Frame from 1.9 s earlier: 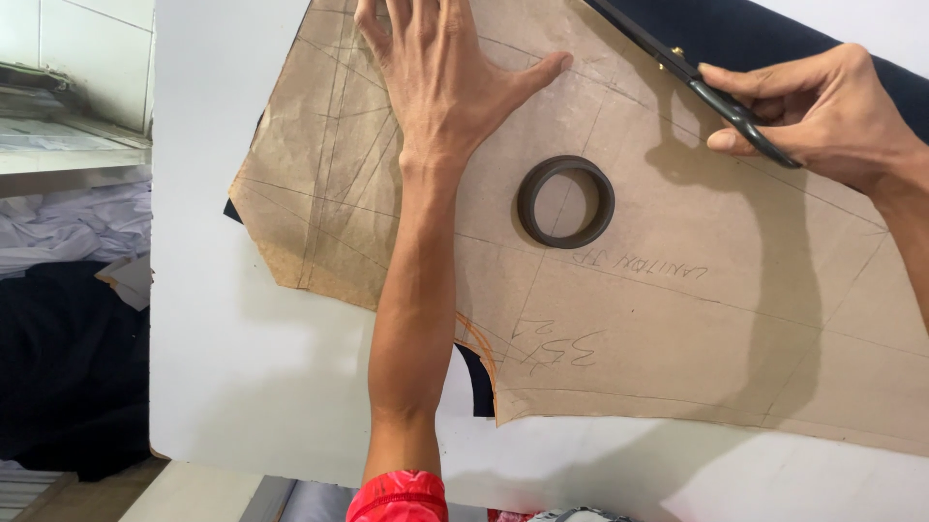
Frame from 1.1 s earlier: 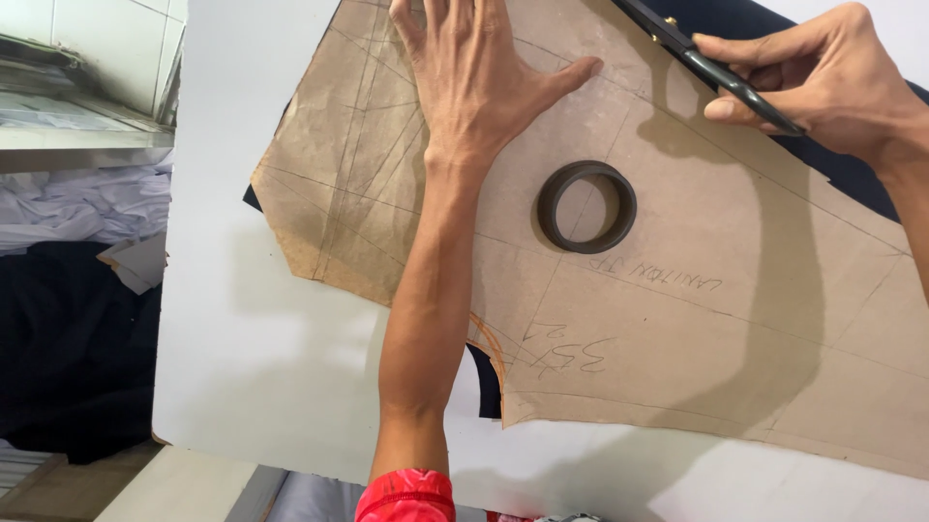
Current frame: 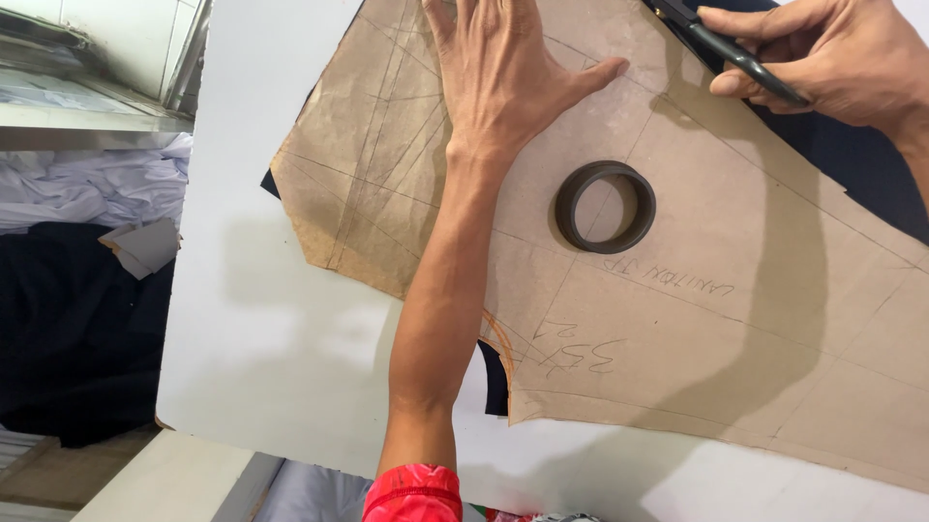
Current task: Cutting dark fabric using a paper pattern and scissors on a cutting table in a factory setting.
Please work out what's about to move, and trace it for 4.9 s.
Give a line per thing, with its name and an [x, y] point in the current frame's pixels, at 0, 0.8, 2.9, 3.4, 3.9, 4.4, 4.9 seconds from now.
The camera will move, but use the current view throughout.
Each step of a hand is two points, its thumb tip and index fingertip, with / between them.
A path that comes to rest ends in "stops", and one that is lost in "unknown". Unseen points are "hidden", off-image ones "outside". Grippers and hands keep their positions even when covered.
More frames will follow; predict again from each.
black tailor scissors: [691, 23] outside [791, 16] [850, 492] [792, 518] [857, 521] outside
right hand: [714, 94]/[695, 22] [684, 47]/outside outside/[815, 62] [790, 514]/[852, 511] outside outside outside

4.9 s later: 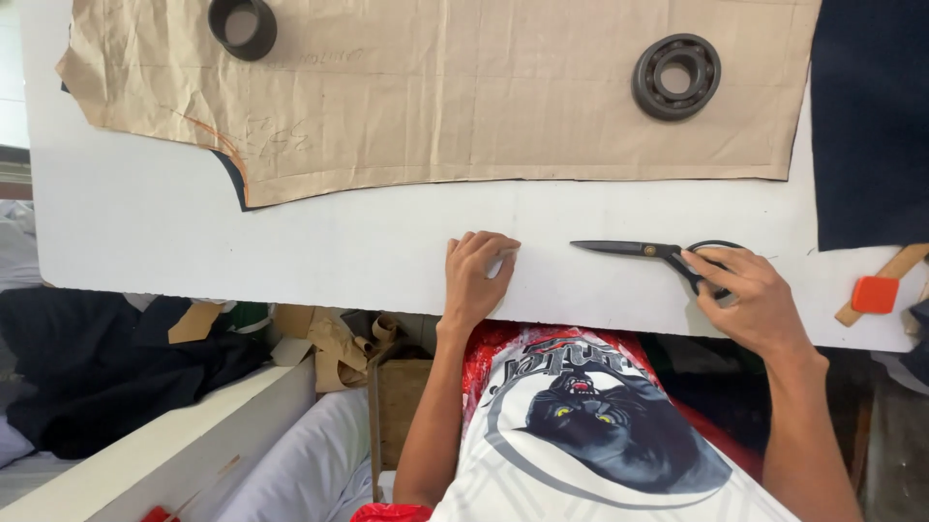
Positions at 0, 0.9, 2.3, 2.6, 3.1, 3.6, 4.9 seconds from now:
large ball bearing weight: [675, 77] [675, 77] [680, 73] [677, 69] [906, 122] [892, 158] hidden
left hand: [510, 252]/[518, 248] [506, 247]/[505, 252] [557, 152]/[560, 133] [560, 152]/[558, 134] [567, 159]/[557, 140] [561, 160]/[554, 138] [379, 188]/[345, 158]
right hand: [709, 279]/[685, 255] [668, 90]/[719, 37] [624, 94]/[732, 36] [633, 85]/[714, 53] [859, 113]/outside [846, 148]/[920, 170] [209, 68]/outside

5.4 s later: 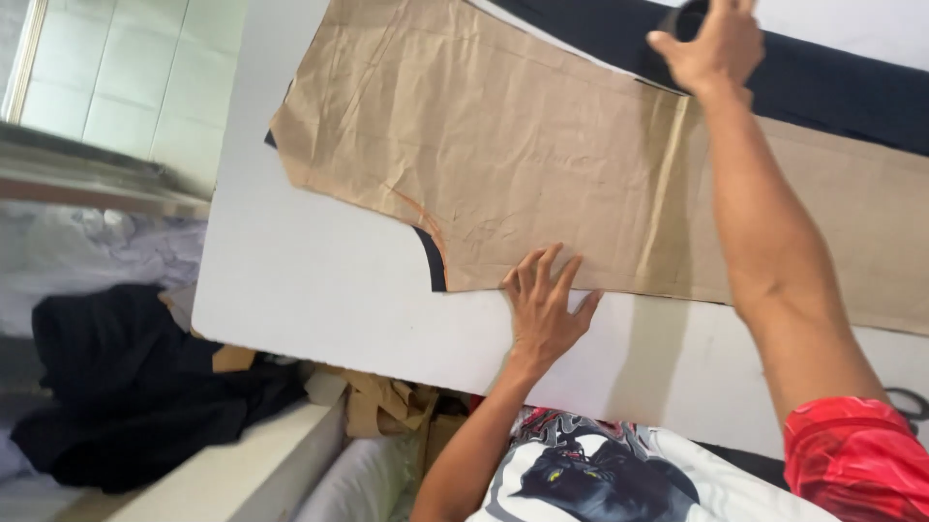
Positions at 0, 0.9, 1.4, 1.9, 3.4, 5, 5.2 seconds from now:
brown paper pattern: [631, 188] [621, 171] [631, 171] [660, 213] [820, 209] [874, 262] [888, 272]
left hand: [598, 288]/[580, 260] [274, 136]/[267, 137] [276, 139]/[272, 150] [643, 145]/[648, 142] [714, 245]/[691, 209] [715, 236]/[714, 215] [744, 235]/[763, 248]
right hand: [651, 34]/outside [714, 244]/[734, 228] [652, 298]/[661, 282] [599, 327]/[623, 274] unknown

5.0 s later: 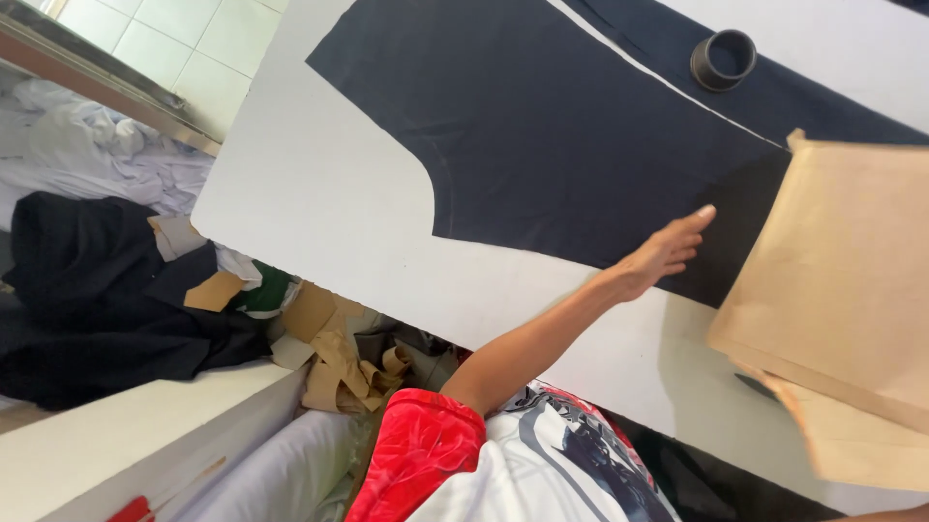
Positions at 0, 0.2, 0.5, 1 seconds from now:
brown paper pattern: [842, 290] [858, 304] outside [767, 296]
left hand: [704, 213]/[705, 215] [729, 229]/[744, 253] [706, 235]/[749, 244] [670, 265]/[668, 259]

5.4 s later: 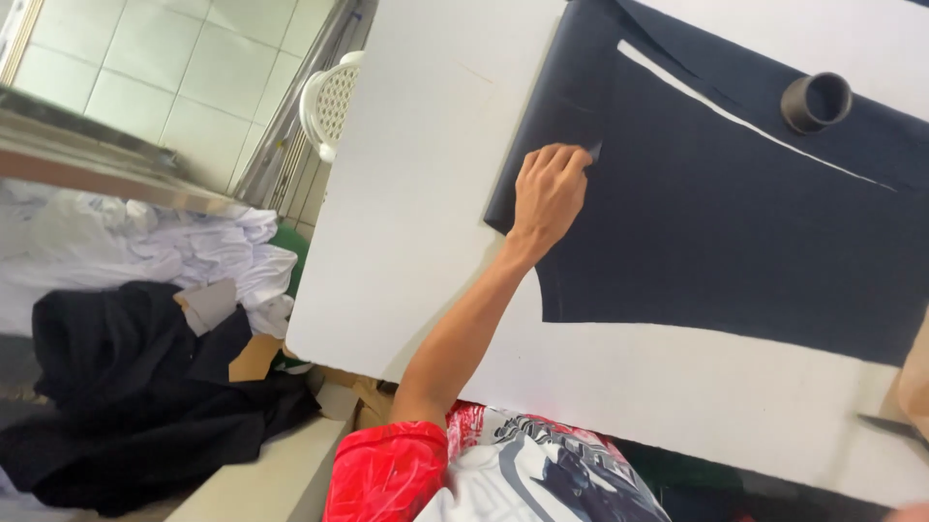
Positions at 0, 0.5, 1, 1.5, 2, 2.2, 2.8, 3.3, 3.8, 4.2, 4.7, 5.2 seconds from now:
dark navy trouser fabric panel: [726, 232] [700, 225] [652, 209] [649, 210] [645, 208] [644, 206] [644, 199] [632, 204] [659, 211] [682, 229] [663, 223] [661, 232]
wooden ruler: hidden [745, 362] [772, 362] [774, 358] [758, 353] [750, 349] [760, 348] [741, 347] [786, 359] [805, 380] [830, 386] [817, 379]
left hand: [569, 168]/[584, 165] [531, 148]/[539, 135] [390, 95]/[385, 90] [409, 107]/[407, 101] [480, 124]/[499, 118] [526, 142]/[546, 137] [513, 135]/[530, 126] [477, 116]/[494, 114] [450, 91]/[420, 73] [450, 76]/[415, 79] [464, 53]/[444, 44] [446, 57]/[439, 64]
right hand: outside [772, 462]/[781, 467] [769, 460]/[774, 464] [774, 459]/[776, 462] [779, 462]/[779, 461] [778, 460]/[779, 461] [786, 462]/[787, 459] [780, 462]/[780, 459] [785, 462]/[784, 462] [787, 468]/[783, 469] [783, 465]/[778, 466] [777, 465]/[775, 471]

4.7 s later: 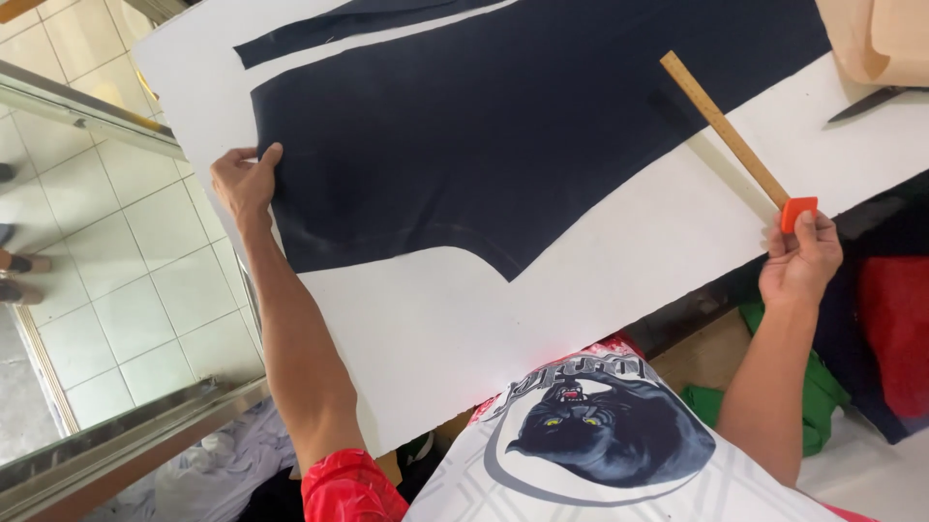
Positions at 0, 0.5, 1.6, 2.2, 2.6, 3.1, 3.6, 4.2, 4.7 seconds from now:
dark navy trouser fabric panel: [537, 116] [545, 123] [454, 231] [518, 178] [559, 147] [597, 140] [538, 167] [539, 177] [601, 179]
wooden ruler: [726, 133] [720, 135] [819, 107] [900, 54] outside outside stops
orange tailor's chalk: [798, 213] [803, 215] [816, 191] [788, 158] [783, 162] [797, 157] stops
left hand: [278, 147]/[264, 153] [275, 159]/[276, 168] [130, 372]/[125, 377] [318, 91]/[313, 77] outside [450, 213]/[432, 210] [422, 217]/[398, 225] [421, 229]/[409, 223] [461, 231]/[432, 221]
right hand: [806, 207]/[807, 211] [805, 211]/[811, 215] [832, 191]/[840, 195] [813, 158]/[836, 151] [814, 149]/[832, 140] [791, 37]/[805, 26] [665, 61]/[695, 54] [679, 84]/[733, 92] [743, 180]/[753, 171]

